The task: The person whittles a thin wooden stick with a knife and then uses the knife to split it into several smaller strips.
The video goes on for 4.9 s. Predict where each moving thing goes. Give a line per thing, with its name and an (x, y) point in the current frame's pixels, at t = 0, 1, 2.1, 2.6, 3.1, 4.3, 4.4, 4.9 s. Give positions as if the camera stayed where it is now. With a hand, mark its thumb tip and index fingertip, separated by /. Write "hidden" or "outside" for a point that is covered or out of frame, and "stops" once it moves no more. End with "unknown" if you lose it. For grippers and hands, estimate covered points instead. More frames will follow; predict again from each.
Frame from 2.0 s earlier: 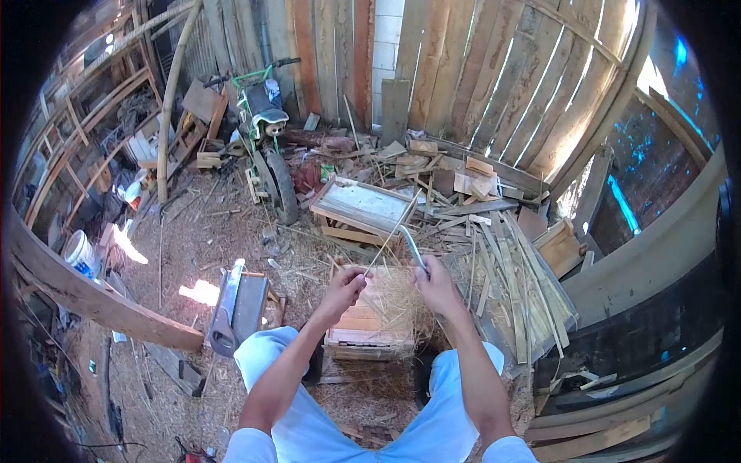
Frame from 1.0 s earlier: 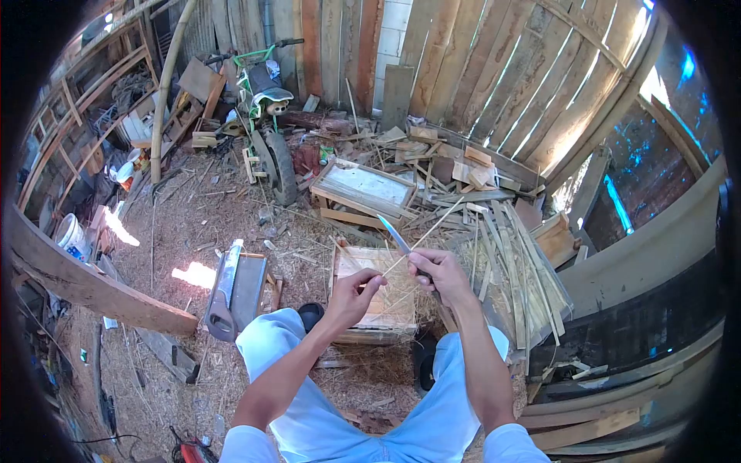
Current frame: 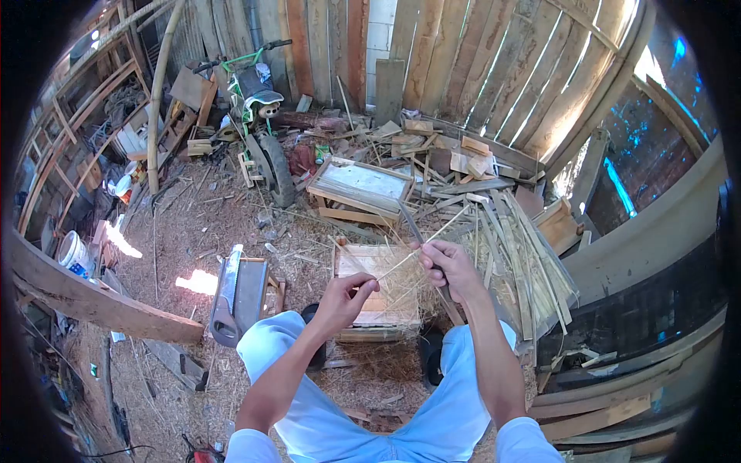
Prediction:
thin wooden stick: (421, 245) (423, 243) (387, 241) (360, 205) (342, 223) (347, 236) (356, 237) (411, 249)
knife with dark handle: (421, 243) (392, 261) (505, 244) (433, 230) (397, 264) (435, 234) (450, 231) (460, 218)
left hand: (373, 281)/(376, 283) (373, 278)/(376, 280) (334, 279)/(336, 280) (366, 263)/(372, 264) (363, 247)/(365, 244) (294, 220)/(295, 218) (296, 224)/(296, 226) (373, 278)/(376, 283)
right hand: (426, 243)/(413, 243) (401, 261)/(384, 256) (511, 215)/(496, 217) (426, 237)/(422, 236) (387, 279)/(391, 280) (427, 248)/(427, 259) (437, 241)/(436, 250) (459, 223)/(452, 224)

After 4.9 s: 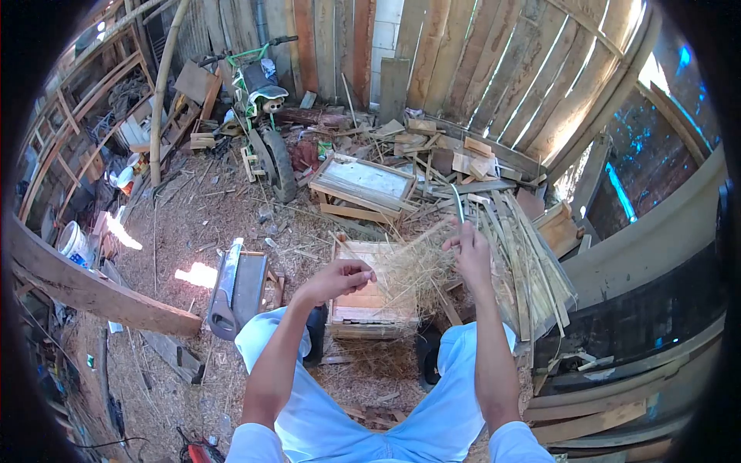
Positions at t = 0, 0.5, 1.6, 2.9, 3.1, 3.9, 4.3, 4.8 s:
thin wooden stick: (411, 245) (376, 200) (380, 191) (399, 206) (410, 208) (399, 227) (401, 241) (406, 235)
knife with dark handle: (461, 216) (427, 242) (390, 267) (390, 247) (383, 258) (416, 226) (481, 215) (409, 232)
left hand: (372, 274)/(375, 279) (354, 242)/(359, 244) (372, 241)/(370, 250) (372, 251)/(381, 252) (376, 255)/(382, 262) (371, 263)/(374, 274) (362, 278)/(366, 289) (373, 274)/(373, 287)
right hand: (460, 221)/(453, 222) (434, 242)/(431, 238) (397, 258)/(392, 265) (401, 255)/(403, 246) (392, 262)/(393, 254) (426, 233)/(431, 226) (481, 215)/(482, 214) (415, 242)/(418, 237)

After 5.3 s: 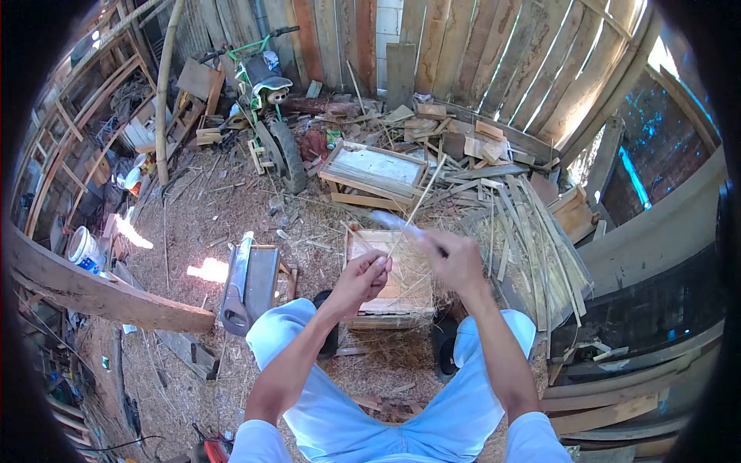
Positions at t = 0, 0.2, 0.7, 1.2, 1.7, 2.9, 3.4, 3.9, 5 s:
thin wooden stick: (417, 207) (419, 222) (408, 225) (416, 228) (422, 229) (434, 236) (440, 246) (413, 221) (337, 201)
knife with dark handle: (415, 233) (433, 221) (505, 201) (433, 219) (424, 240) (447, 220) (468, 233) (505, 216) (394, 253)
left hand: (386, 254)/(387, 268) (388, 263)/(391, 275) (373, 271)/(376, 282) (382, 270)/(383, 284) (386, 272)/(384, 284) (396, 277)/(398, 283) (401, 282)/(403, 289) (376, 265)/(381, 275) (356, 222)/(355, 219)
right hand: (425, 237)/(429, 231) (441, 225)/(446, 219) (498, 203)/(499, 203) (439, 229)/(440, 223) (440, 239)/(442, 229) (455, 224)/(440, 217) (468, 216)/(454, 221) (502, 211)/(492, 208) (386, 272)/(390, 267)

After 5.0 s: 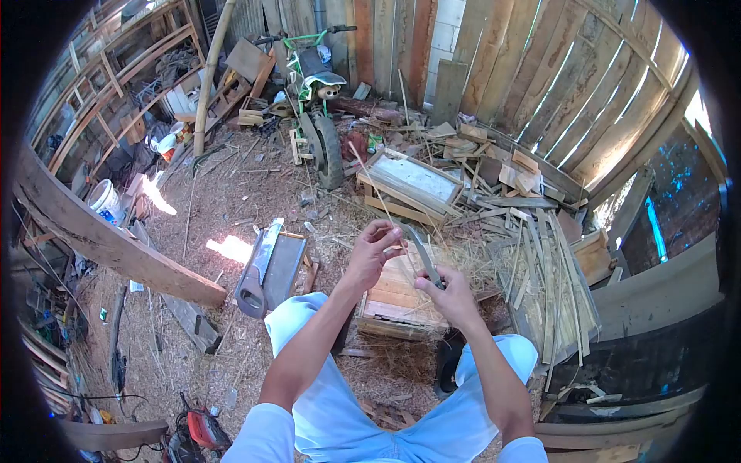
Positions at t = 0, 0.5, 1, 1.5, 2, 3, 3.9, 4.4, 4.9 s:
thin wooden stick: (382, 205) (376, 224) (394, 244) (383, 227) (429, 224) (457, 219) (470, 236) (473, 243) (474, 243)
knife with dark handle: (427, 264) (438, 273) (456, 278) (446, 270) (474, 246) (432, 256) (441, 260) (431, 271) (434, 265)
left hand: (397, 228)/(396, 225) (369, 213)/(370, 208) (347, 204)/(348, 199) (372, 215)/(374, 209) (416, 247)/(423, 244) (423, 257)/(426, 263) (429, 270)/(435, 279) (425, 272)/(431, 283) (428, 276)/(429, 284)
right hand: (417, 280)/(421, 276) (430, 293)/(433, 290) (453, 293)/(455, 290) (441, 284)/(443, 289) (478, 257)/(484, 238) (439, 266)/(438, 258) (446, 271)/(433, 260) (439, 279)/(429, 283) (444, 274)/(436, 281)

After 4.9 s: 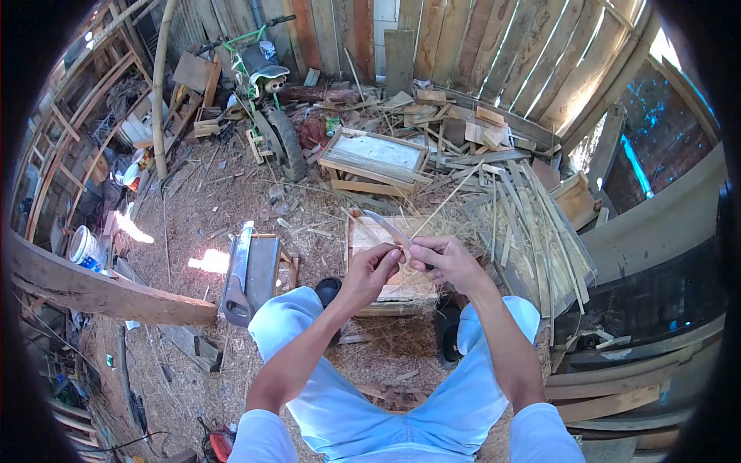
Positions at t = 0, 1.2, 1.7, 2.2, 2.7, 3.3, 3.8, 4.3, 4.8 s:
thin wooden stick: (440, 207) (441, 218) (431, 228) (400, 177) (436, 190) (450, 227) (447, 226) (430, 200) (445, 223)
knife with dark handle: (402, 238) (420, 240) (525, 197) (442, 208) (399, 235) (460, 208) (489, 200) (414, 237) (444, 228)
left hand: (399, 250)/(402, 259) (401, 259)/(401, 274) (388, 266)/(389, 279) (378, 223)/(385, 230) (397, 234)/(405, 244) (410, 260)/(410, 274) (407, 259)/(408, 271) (392, 243)/(397, 254) (403, 259)/(403, 273)
right hand: (414, 246)/(407, 254) (431, 241)/(415, 246) (523, 193)/(506, 186) (446, 217)/(439, 205) (409, 237)/(403, 248) (471, 215)/(454, 211) (486, 195)/(476, 191) (421, 240)/(408, 229) (449, 229)/(429, 226)

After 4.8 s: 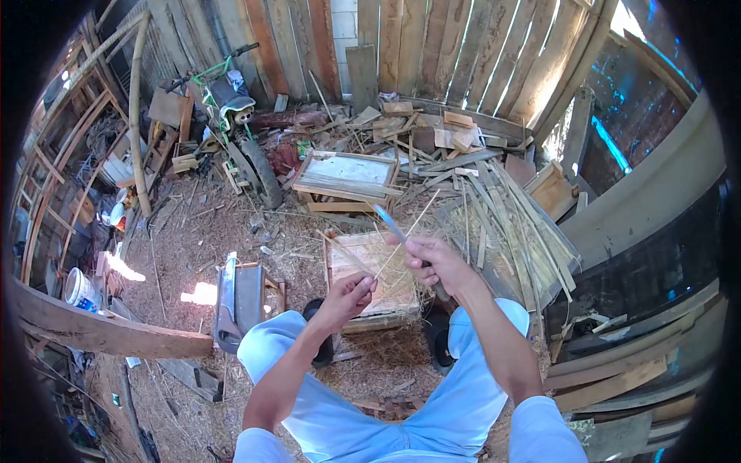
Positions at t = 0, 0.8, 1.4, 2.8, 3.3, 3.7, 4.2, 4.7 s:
thin wooden stick: (406, 235) (380, 219) (408, 219) (413, 219) (417, 239) (382, 215) (410, 231) (412, 246)
knife with dark handle: (405, 241) (459, 228) (382, 257) (410, 224) (463, 206) (413, 223) (409, 229) (443, 215)
left hand: (371, 275)/(374, 288) (352, 265)/(357, 276) (375, 262)/(378, 274) (379, 262)/(380, 278) (382, 280)/(382, 293) (359, 260)/(366, 271) (377, 272)/(378, 287) (376, 283)/(377, 297)
right hand: (409, 241)/(391, 240) (455, 216)/(441, 206) (390, 257)/(381, 264) (418, 224)/(402, 220) (463, 191)/(453, 179) (416, 226)/(408, 213) (414, 228)/(399, 232) (445, 208)/(429, 208)

